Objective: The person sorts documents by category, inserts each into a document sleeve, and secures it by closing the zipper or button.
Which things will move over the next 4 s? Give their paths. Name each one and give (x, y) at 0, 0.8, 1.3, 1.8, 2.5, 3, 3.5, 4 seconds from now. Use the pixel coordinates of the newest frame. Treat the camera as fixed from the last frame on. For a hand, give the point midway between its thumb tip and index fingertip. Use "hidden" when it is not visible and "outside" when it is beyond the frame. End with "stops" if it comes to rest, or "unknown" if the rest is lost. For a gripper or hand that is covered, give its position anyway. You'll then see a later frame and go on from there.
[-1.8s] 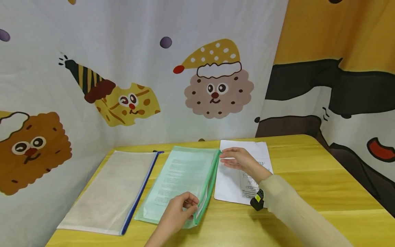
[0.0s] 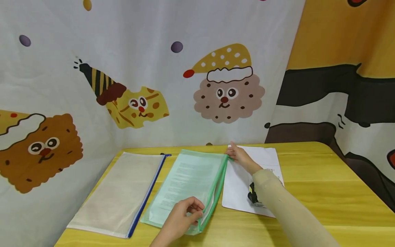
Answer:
left hand: (205, 213) (205, 214) (211, 207) (223, 177) (224, 168) (227, 169) (228, 167) (228, 165)
right hand: (230, 146) (227, 154) stops

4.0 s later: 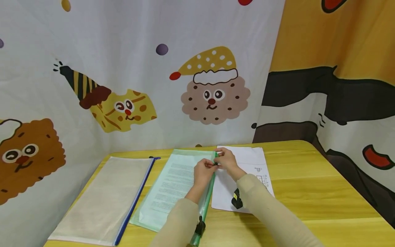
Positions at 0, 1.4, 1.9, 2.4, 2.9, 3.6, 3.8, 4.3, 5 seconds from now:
left hand: (217, 166) (216, 171) (215, 173) (215, 175) (214, 179) (212, 179) (212, 179) (211, 181) (210, 185)

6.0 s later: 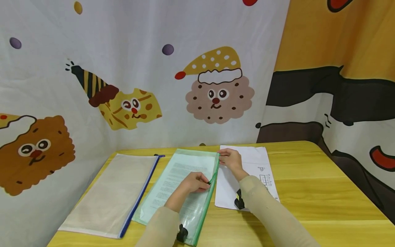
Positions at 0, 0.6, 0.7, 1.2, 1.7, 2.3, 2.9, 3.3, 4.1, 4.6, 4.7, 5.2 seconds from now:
left hand: (210, 186) (209, 188) (209, 188) (208, 190) (207, 193) (207, 195) (205, 199) (204, 198) (201, 201) (199, 204) (199, 204) (196, 207)

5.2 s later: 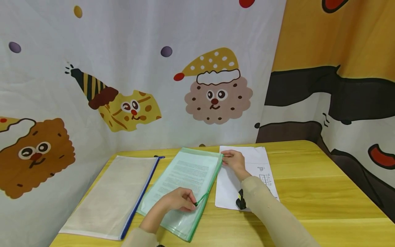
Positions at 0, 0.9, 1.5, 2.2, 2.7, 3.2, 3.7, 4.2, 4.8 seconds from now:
left hand: (196, 207) (192, 213) (191, 216) (188, 219) (186, 219) (185, 221) (183, 226) (179, 232) (175, 242)

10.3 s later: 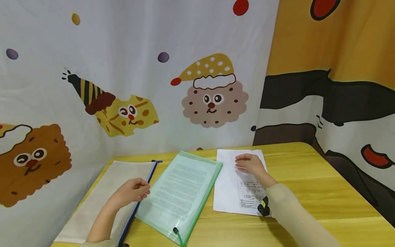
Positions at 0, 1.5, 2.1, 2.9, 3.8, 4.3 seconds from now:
left hand: (150, 189) (127, 199) (130, 210) (130, 214) (125, 210) (124, 204)
right hand: (239, 160) (253, 165) (253, 166) (256, 166) (263, 167) (270, 168)

